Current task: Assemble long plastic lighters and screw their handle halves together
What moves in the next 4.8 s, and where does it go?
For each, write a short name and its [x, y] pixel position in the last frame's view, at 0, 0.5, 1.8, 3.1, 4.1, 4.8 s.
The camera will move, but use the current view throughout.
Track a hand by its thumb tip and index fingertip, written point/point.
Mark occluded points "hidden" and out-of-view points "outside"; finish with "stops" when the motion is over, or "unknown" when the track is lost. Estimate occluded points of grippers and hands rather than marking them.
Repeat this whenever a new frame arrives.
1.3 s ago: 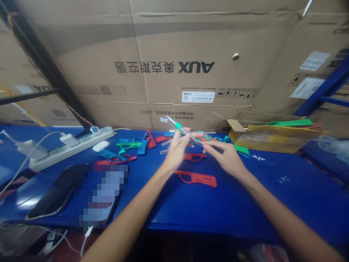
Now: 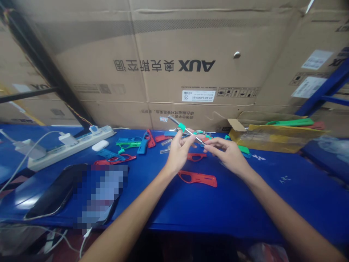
metal lighter barrel with green collar and wires: [182, 127] [183, 131] [182, 130] [188, 140] [188, 148] [175, 156]
left hand: [198, 135]/[195, 133] [199, 137]/[195, 138] [200, 137]/[193, 140] [202, 140]/[199, 155] [199, 149]/[195, 154] [182, 157]/[183, 159]
right hand: [205, 147]/[204, 146] [204, 148]/[202, 145] [204, 148]/[201, 149] [204, 149]/[202, 149] [202, 154]/[200, 140] [206, 160]/[199, 152]

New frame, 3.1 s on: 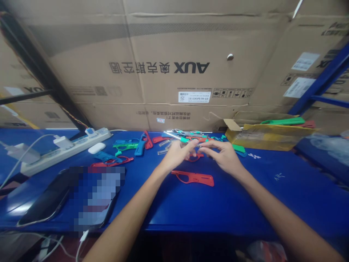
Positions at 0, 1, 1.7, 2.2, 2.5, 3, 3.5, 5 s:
metal lighter barrel with green collar and wires: [184, 140] [185, 149] [172, 157] [170, 139] [173, 144] [174, 146] [172, 146] [170, 140]
metal lighter barrel with teal collar and wires: hidden hidden hidden hidden hidden hidden [198, 144] [199, 152]
left hand: [198, 140]/[195, 155] [195, 149]/[191, 154] [179, 158]/[179, 160] [185, 139]/[183, 142] [185, 142]/[183, 145] [185, 144]/[184, 145] [184, 142]/[183, 143] [181, 134]/[183, 139]
right hand: [200, 149]/[199, 149] [199, 154]/[196, 141] [202, 160]/[195, 152] [199, 150]/[198, 150] [193, 153]/[192, 153] [197, 148]/[195, 146] [199, 145]/[197, 143] [197, 158]/[190, 155]

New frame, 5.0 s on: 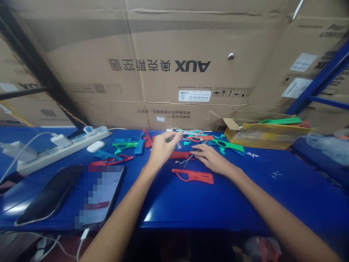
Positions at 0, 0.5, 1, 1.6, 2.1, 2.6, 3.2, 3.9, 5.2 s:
metal lighter barrel with green collar and wires: [170, 138] [177, 147] [160, 171] [161, 171] [161, 169] [162, 173] [163, 177] [160, 174] [162, 174]
red lighter handle half: [195, 176] [195, 176] [192, 176] [189, 175] [189, 175] [189, 176] [190, 177] [190, 176] [188, 176]
left hand: [182, 133]/[183, 138] [186, 148]/[184, 152] [178, 176]/[178, 173] [173, 173]/[179, 169] [173, 172]/[178, 169] [173, 175]/[182, 169] [174, 177]/[182, 173] [174, 173]/[182, 168] [175, 171]/[179, 169]
right hand: [196, 156]/[189, 154] [200, 159]/[194, 150] [199, 182]/[195, 170] [198, 178]/[190, 174] [195, 175]/[186, 170] [196, 179]/[188, 173] [198, 180]/[192, 166] [195, 175]/[194, 172] [195, 180]/[190, 179]

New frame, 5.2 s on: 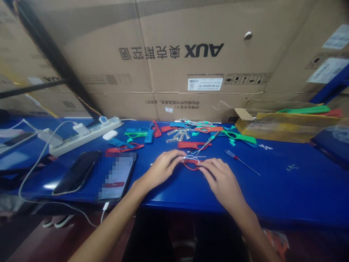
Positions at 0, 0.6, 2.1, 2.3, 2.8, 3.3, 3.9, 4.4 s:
metal lighter barrel with green collar and wires: [170, 161] [171, 158] [169, 160] [169, 160] [166, 165] [164, 168] stops
left hand: [183, 158]/[187, 157] [184, 160]/[187, 160] [180, 161]/[183, 161] [181, 161]/[183, 160] [179, 168]/[182, 170] stops
right hand: [203, 168]/[198, 167] [204, 166]/[199, 164] [201, 167]/[195, 164] [201, 167]/[196, 164] [203, 168]/[198, 166] [203, 170]/[198, 169] [205, 174]/[197, 168] [200, 179]/[196, 168]

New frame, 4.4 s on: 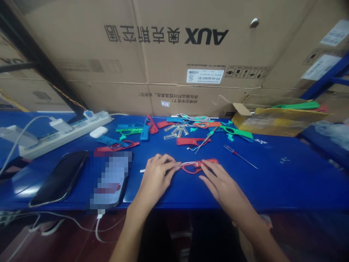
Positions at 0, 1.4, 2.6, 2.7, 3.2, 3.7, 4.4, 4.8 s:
metal lighter barrel with green collar and wires: [163, 168] [167, 166] [167, 166] [167, 166] [171, 157] [176, 150] hidden hidden
red lighter handle half: [196, 167] [201, 167] [201, 167] [201, 167] [202, 159] [204, 153] stops
small green trigger piece: hidden [193, 129] [190, 127] [190, 127] [193, 134] [196, 152] stops
left hand: [179, 167]/[183, 167] [180, 125]/[182, 127] [192, 125]/[194, 126] [187, 125]/[195, 122] [191, 130]/[198, 131] [194, 151]/[194, 153] [189, 151]/[191, 153] [189, 152]/[190, 154]
right hand: [202, 177]/[197, 165] [220, 125]/[217, 127] [204, 175]/[196, 155] [204, 180]/[196, 161] [202, 165]/[204, 159] [204, 158]/[205, 153] [211, 159]/[202, 155] [211, 163]/[204, 158]

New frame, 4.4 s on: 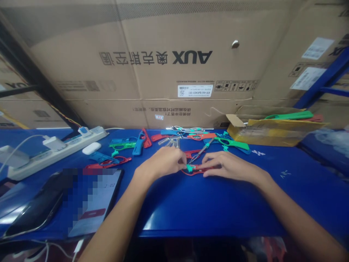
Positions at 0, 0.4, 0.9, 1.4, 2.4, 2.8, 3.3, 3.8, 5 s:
left hand: [182, 166]/[185, 168] [182, 167]/[184, 169] [186, 167]/[186, 168] [187, 167]/[186, 169] [184, 165]/[187, 168] [185, 166]/[187, 170] [191, 169]/[187, 168] [191, 168]/[188, 169] [187, 169]/[186, 169]
right hand: [205, 176]/[196, 171] [204, 180]/[198, 174] [206, 181]/[202, 179] [206, 177]/[199, 178] [202, 172]/[197, 175] [201, 172]/[199, 174] [202, 170]/[204, 174] stops

